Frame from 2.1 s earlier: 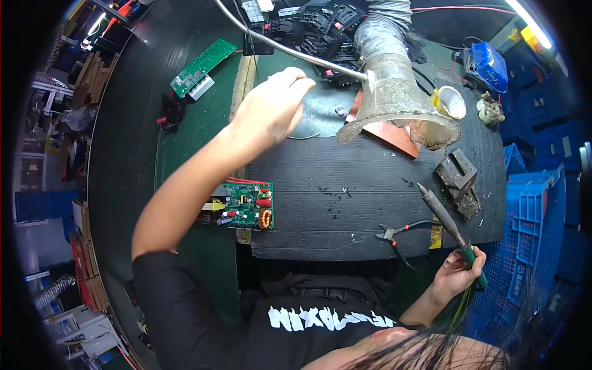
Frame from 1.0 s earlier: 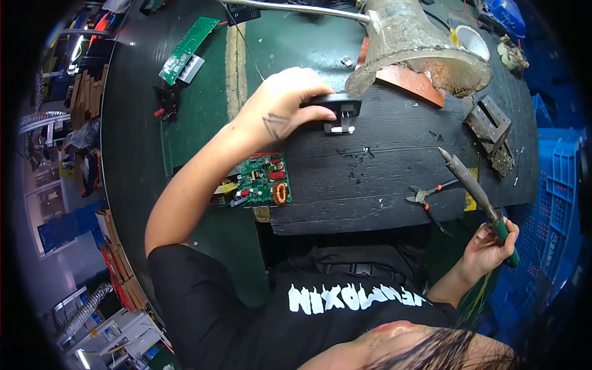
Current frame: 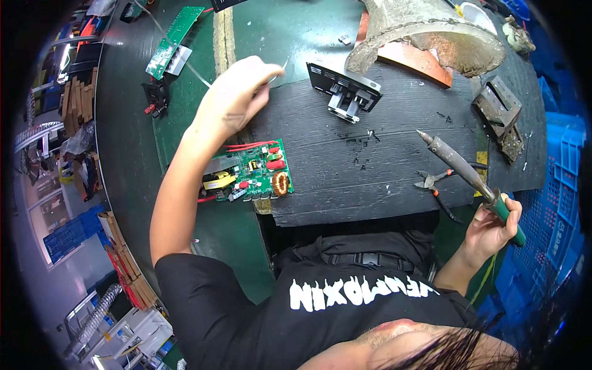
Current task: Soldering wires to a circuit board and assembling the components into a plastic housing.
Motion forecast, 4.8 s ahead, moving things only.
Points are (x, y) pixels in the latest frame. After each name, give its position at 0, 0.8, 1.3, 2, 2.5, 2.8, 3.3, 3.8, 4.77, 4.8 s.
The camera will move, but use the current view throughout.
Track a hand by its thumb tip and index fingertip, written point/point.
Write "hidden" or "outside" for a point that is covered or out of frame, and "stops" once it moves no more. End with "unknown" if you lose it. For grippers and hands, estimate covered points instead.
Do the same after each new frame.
soldering iron with green handle: (475, 181) (452, 173) (449, 172) (440, 168) (436, 166) (434, 165) (432, 163) stops
silver solder wire: (207, 83) (268, 133) (277, 129) (275, 128) (276, 130) (275, 129) hidden hidden (274, 129) (273, 129)
left hand: (269, 90)/(284, 70) (342, 159)/(342, 151) (339, 149)/(343, 137) (336, 144)/(339, 133) (334, 142)/(333, 135) (332, 139)/(329, 137) unknown
right hand: (515, 215)/(507, 200) (505, 199)/(492, 185) (502, 195)/(490, 183) (494, 191)/(480, 176) (490, 189)/(477, 174) (487, 184)/(474, 172) (484, 183)/(471, 171) (482, 181)/(468, 170) (485, 179)/(471, 167) (485, 180)/(471, 167)

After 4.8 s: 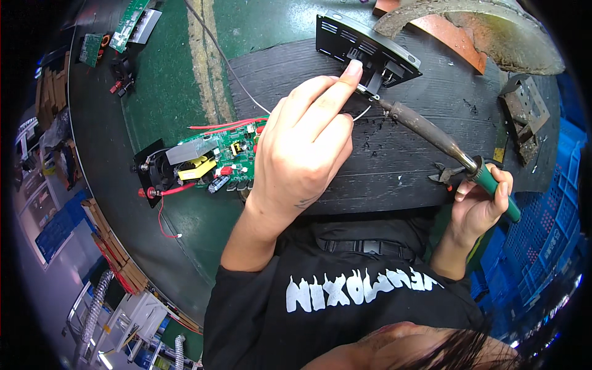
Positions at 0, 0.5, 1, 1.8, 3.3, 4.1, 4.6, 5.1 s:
soldering iron with green handle: (453, 152) (465, 159) (465, 154) (458, 153) (472, 154) (474, 160) stops
silver solder wire: (265, 110) (268, 101) (269, 101) hidden (140, 82) (263, 30) stops
right hand: (506, 186)/(493, 168) (516, 201)/(504, 182) (517, 197)/(504, 178) (512, 190)/(499, 172) (520, 198)/(510, 179) (520, 203)/(509, 183) (519, 202)/(510, 184) (519, 207)/(510, 187)

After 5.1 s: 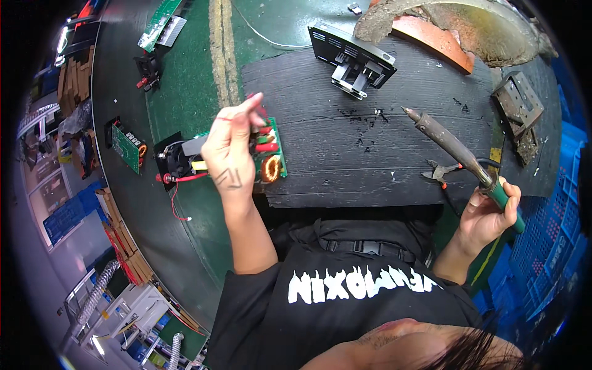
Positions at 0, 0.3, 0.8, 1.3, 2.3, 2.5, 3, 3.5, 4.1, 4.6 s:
soldering iron with green handle: (468, 163) (462, 158) (460, 154) (455, 149) (449, 144) (448, 144) (445, 144) (448, 145) (445, 148) (442, 151)
green circuit board with fan and red wires: (218, 153) (225, 158) (236, 154) (237, 153) stops
left hand: (243, 109)/(258, 98) (285, 133)/(294, 116) (332, 146)/(337, 127) (337, 130)/(333, 120) (337, 119)/(341, 107) (340, 114)/(339, 105) (340, 109)/(337, 106) (338, 110)/(340, 103) stops
right hand: (516, 204)/(506, 184) (510, 194)/(498, 175) (510, 188)/(497, 169) (506, 178)/(492, 163) (499, 167)/(485, 154) (500, 166)/(485, 153) (500, 164)/(484, 152) (502, 172)/(488, 157) (495, 176)/(484, 160) (492, 186)/(481, 162)

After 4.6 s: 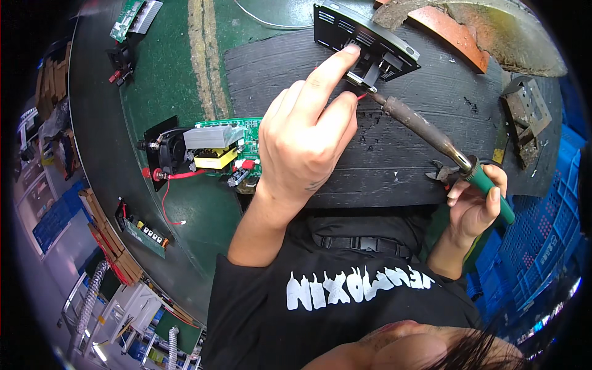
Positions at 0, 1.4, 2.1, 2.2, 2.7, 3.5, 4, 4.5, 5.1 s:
soldering iron with green handle: (448, 151) (444, 151) (443, 153) (446, 155) (449, 155) (453, 156) (454, 156) (461, 160) (460, 161)
right hand: (497, 192)/(486, 165) (488, 213)/(486, 181) (489, 215)/(486, 183) (490, 211)/(486, 184) (494, 212)/(489, 184) (499, 214)/(495, 187) (500, 214)/(495, 184) (503, 217)/(499, 188) (503, 218)/(498, 189)

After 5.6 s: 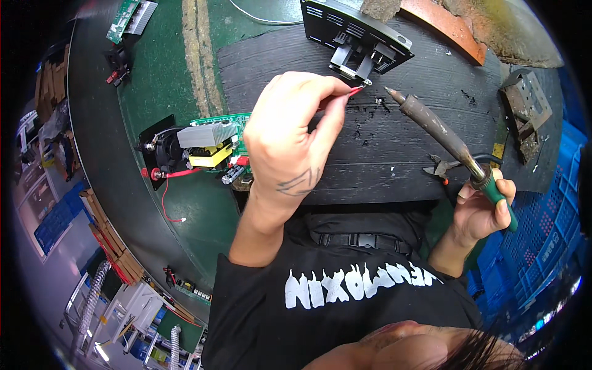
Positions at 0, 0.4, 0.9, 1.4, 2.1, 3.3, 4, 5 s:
black end panel with socket: (357, 35) (356, 34) (353, 39) (352, 42) (353, 42) (350, 47) stops
left hand: (338, 99)/(339, 90) (350, 100)/(354, 87) (354, 93)/(358, 85) (356, 100)/(356, 92) (356, 100)/(356, 90) (356, 103)/(354, 92) (359, 106)/(357, 94) (361, 103)/(357, 92)

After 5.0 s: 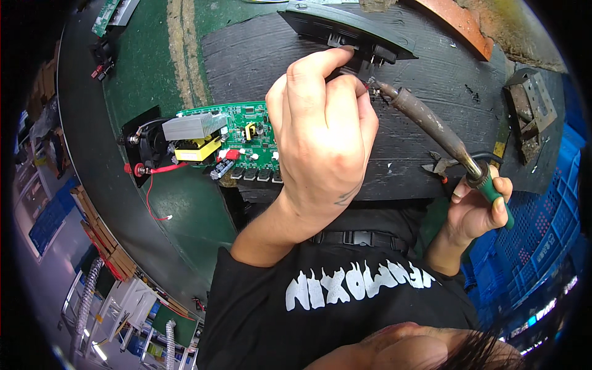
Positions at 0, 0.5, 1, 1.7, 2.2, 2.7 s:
soldering iron with green handle: (451, 144) (460, 145) (464, 148) (472, 150) (506, 140) hidden
black end panel with socket: (348, 33) (344, 35) (340, 37) (355, 29) (362, 20) (114, 154)
green circuit board with fan and red wires: (206, 140) (206, 140) (206, 140) (206, 140) (208, 136) (152, 228)
right hand: (503, 205)/(497, 176) (505, 207)/(501, 178) (507, 211)/(502, 182) (510, 212)/(506, 183) (527, 199)/(527, 172) (535, 179)/(530, 143)

